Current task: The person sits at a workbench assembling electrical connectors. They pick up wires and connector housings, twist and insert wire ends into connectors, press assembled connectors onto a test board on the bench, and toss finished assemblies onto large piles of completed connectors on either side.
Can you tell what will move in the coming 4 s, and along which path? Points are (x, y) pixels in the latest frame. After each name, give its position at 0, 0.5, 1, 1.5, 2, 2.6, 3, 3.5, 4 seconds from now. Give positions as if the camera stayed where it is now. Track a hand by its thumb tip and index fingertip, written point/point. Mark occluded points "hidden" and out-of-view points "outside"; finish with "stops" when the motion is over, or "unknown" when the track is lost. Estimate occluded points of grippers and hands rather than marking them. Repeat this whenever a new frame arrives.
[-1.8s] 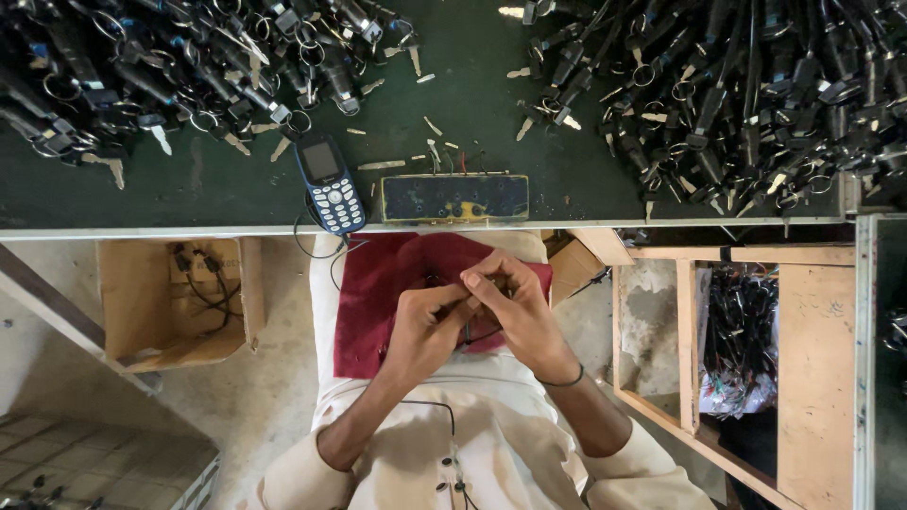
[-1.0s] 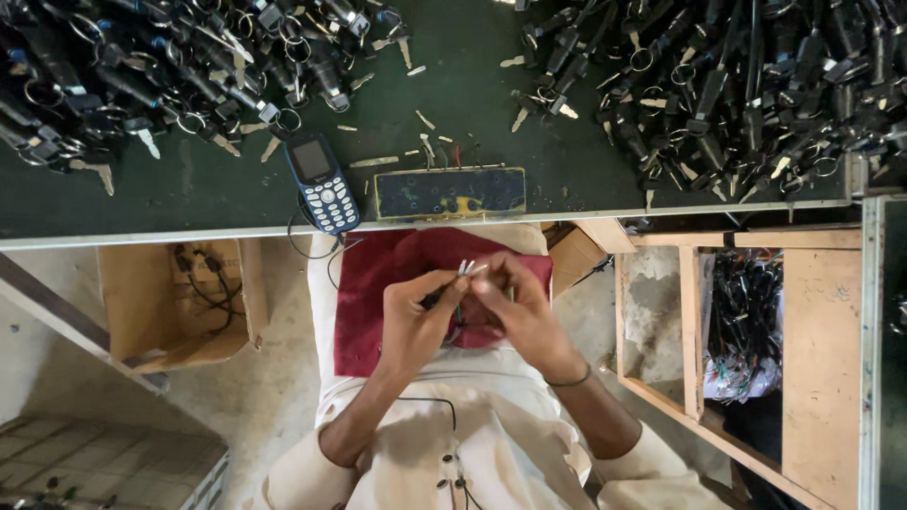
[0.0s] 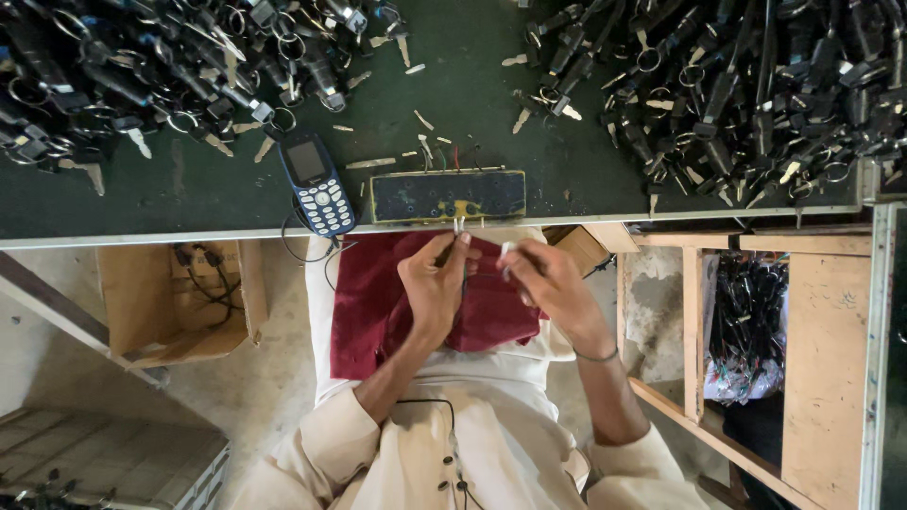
black ignition switch with wires and keys: (463, 276) (460, 279) (457, 284) (452, 289) (457, 290) (452, 296) (451, 295) (444, 288) (433, 266)
left hand: (464, 238)/(468, 240) (462, 236)/(466, 239) (462, 234)/(464, 241) (443, 229)/(442, 237) (445, 235)/(443, 247) (433, 239)/(433, 253) (431, 231)/(438, 249) (438, 218)/(447, 236) (487, 333)/(495, 295)
right hand: (509, 253)/(504, 269) (481, 240)/(478, 256) (480, 241)/(476, 258) (464, 241)/(467, 253) (466, 233)/(466, 244) (466, 235)/(464, 239) (501, 221)/(472, 254) (425, 306)/(405, 276) (499, 316)/(485, 292)

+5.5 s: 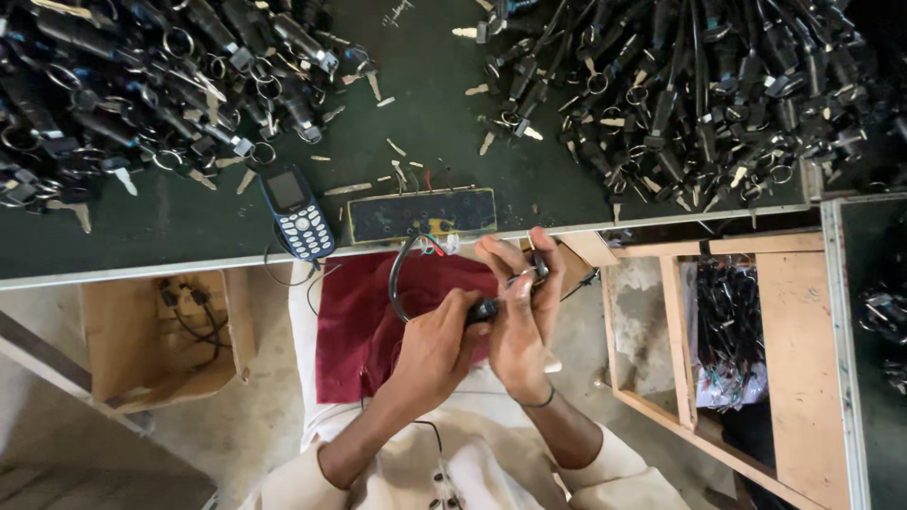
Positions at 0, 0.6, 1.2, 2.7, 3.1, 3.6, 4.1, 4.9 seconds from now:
black ignition switch with wires and keys: hidden hidden hidden (597, 83) (440, 244) (438, 274) (423, 277) (438, 290)
left hand: (486, 329)/(478, 301) (490, 334)/(481, 301) (486, 342)/(481, 318) (422, 318)/(437, 291) (450, 214)/(458, 182) (445, 256)/(456, 257) (419, 268)/(442, 278) (437, 281)/(455, 282)
right hand: (529, 280)/(539, 233) (520, 295)/(522, 269) (517, 324)/(507, 307) outside (447, 292)/(447, 275) (482, 232)/(463, 218) (469, 242)/(451, 227) (484, 269)/(470, 254)

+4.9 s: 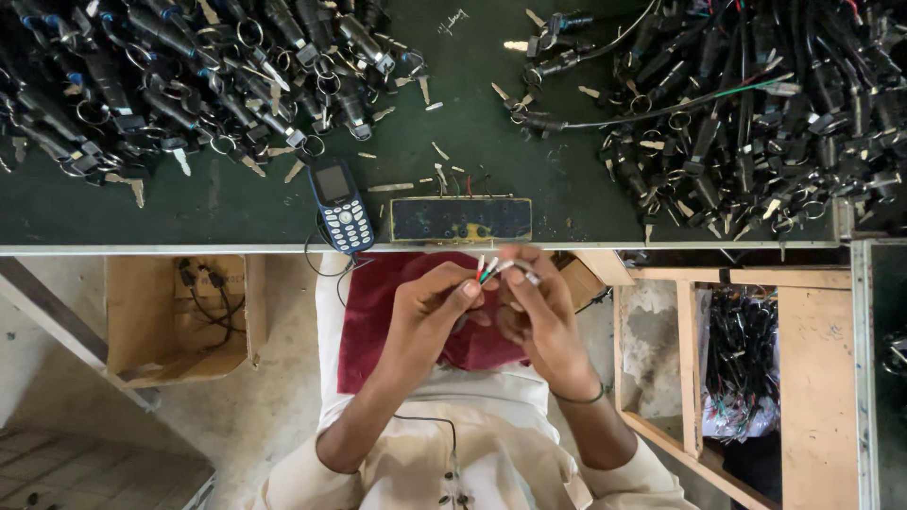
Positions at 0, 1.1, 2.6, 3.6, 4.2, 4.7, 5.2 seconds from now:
black ignition switch with wires and keys: (471, 295) (456, 312) (468, 333) (467, 324) stops
left hand: (470, 286)/(487, 288) (477, 300)/(478, 293) (481, 310)/(483, 308) (471, 272)/(465, 269) (469, 266)/(464, 260) stops
right hand: (518, 278)/(504, 263) (484, 284)/(482, 287) (495, 291)/(493, 299) (520, 280)/(505, 279) (489, 271)/(494, 291) (481, 265)/(480, 286) (484, 270)/(483, 291)

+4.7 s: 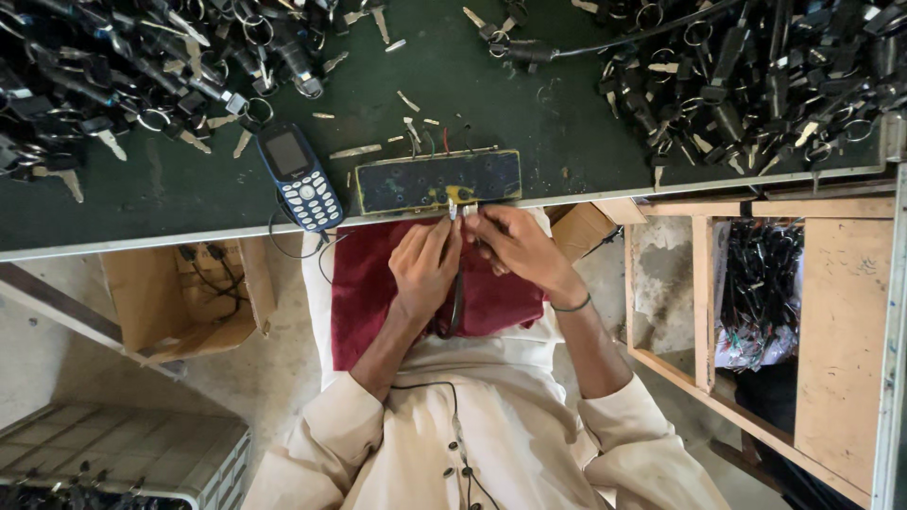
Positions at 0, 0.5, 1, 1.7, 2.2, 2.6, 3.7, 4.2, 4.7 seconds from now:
black ignition switch with wires and keys: (458, 286) (456, 288) (453, 286) (460, 284) (457, 284) (455, 285) (444, 279) (431, 289) (423, 286)
left hand: (456, 225)/(451, 218) (457, 225)/(452, 217) (444, 220)/(436, 218) (439, 223)/(437, 221) (424, 225)/(421, 224) (422, 226)/(418, 228) (422, 209)/(423, 214) (391, 259)/(393, 244) (393, 315)/(395, 288)
right hand: (472, 220)/(473, 243) (476, 226)/(477, 248) (467, 222)/(463, 232) (463, 217)/(464, 234) (459, 218)/(454, 225) (459, 220)/(453, 226) (441, 283)/(426, 275) (488, 293)/(474, 272) (479, 286)/(467, 265)

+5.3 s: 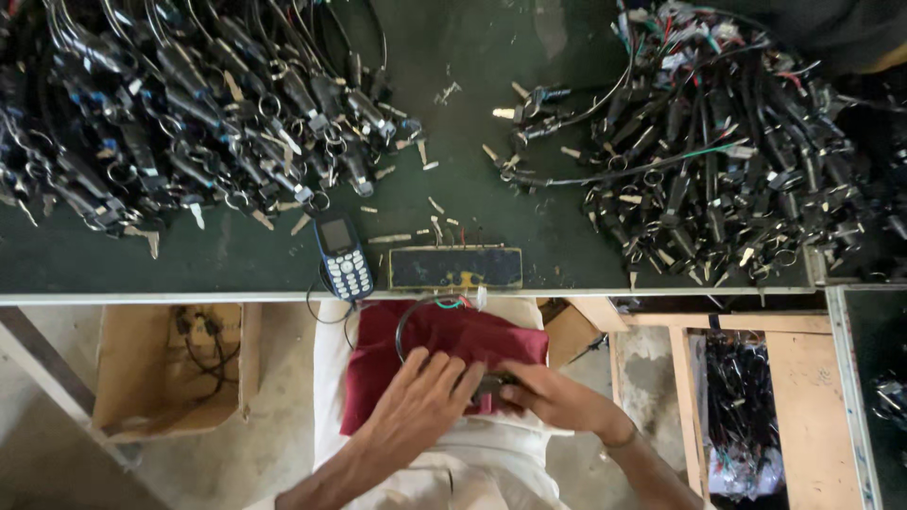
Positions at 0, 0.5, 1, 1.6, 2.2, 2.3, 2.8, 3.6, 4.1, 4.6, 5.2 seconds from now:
black ignition switch with wires and keys: (432, 361) (428, 343) (448, 355) (445, 344) (429, 380) (337, 174) hidden hidden hidden hidden hidden
black ignition switch with wires and keys: (609, 176) (609, 176) (609, 176) (609, 176) (609, 176) (609, 176) (612, 182) (584, 235) (492, 336) (423, 333) (446, 360)
left hand: (455, 397)/(475, 360) (468, 381)/(464, 354) (474, 388)/(472, 356) (468, 385)/(475, 344) (415, 401)/(426, 334) (297, 219)/(316, 168) (367, 288)/(379, 284) (499, 356)/(476, 287) (468, 354)/(487, 320) (439, 336)/(449, 337) (461, 366)/(466, 374)
right hand: (501, 397)/(495, 382) (635, 326)/(627, 299) (511, 331)/(514, 272) (492, 344)/(491, 291) (514, 400)/(507, 372) (532, 407)/(520, 389) (600, 231)/(599, 217) (563, 312)/(539, 290) (550, 349)/(565, 335) (560, 404)/(546, 379) (476, 342)/(469, 320)

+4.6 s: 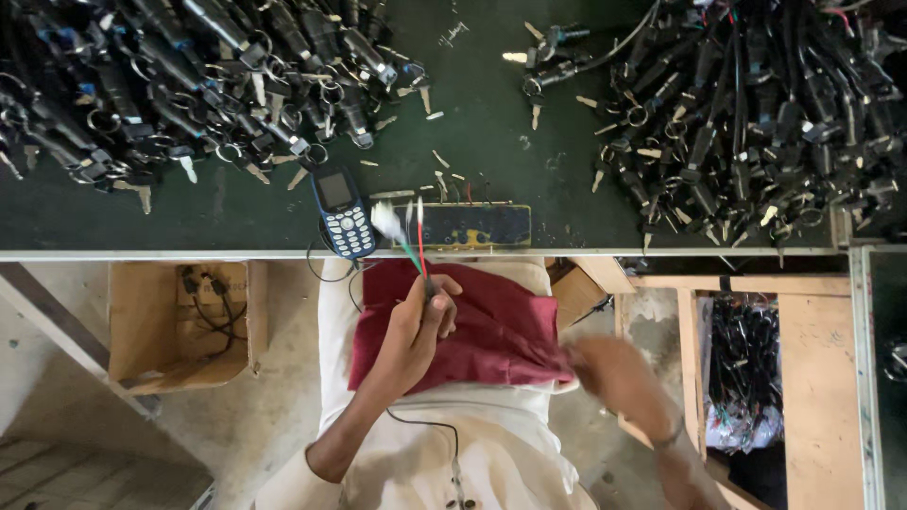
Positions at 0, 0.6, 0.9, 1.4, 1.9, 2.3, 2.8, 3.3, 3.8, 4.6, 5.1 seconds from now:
black ignition switch with wires and keys: (428, 290) (451, 314) (437, 314) (458, 315) (455, 321) (455, 322) (457, 322) (460, 323) (457, 324) (465, 320) (466, 319)
left hand: (444, 294)/(455, 295) (468, 323)/(472, 332) (454, 312)/(474, 314) (464, 316)/(479, 315) (468, 329)/(472, 326) (473, 326)/(471, 330) (470, 331)/(468, 332) (474, 334)/(475, 337) (471, 336)/(470, 340) (471, 332)/(474, 340) (464, 290)/(470, 299)
right hand: (566, 362)/(552, 338) (483, 299)/(476, 277) (504, 266)/(488, 271) (502, 290)/(477, 276) (482, 301)/(473, 298) (479, 306)/(474, 301) (476, 316)/(480, 323) (480, 313)/(480, 317) (482, 319)/(476, 310) (487, 311)/(484, 321) (510, 302)/(499, 285)

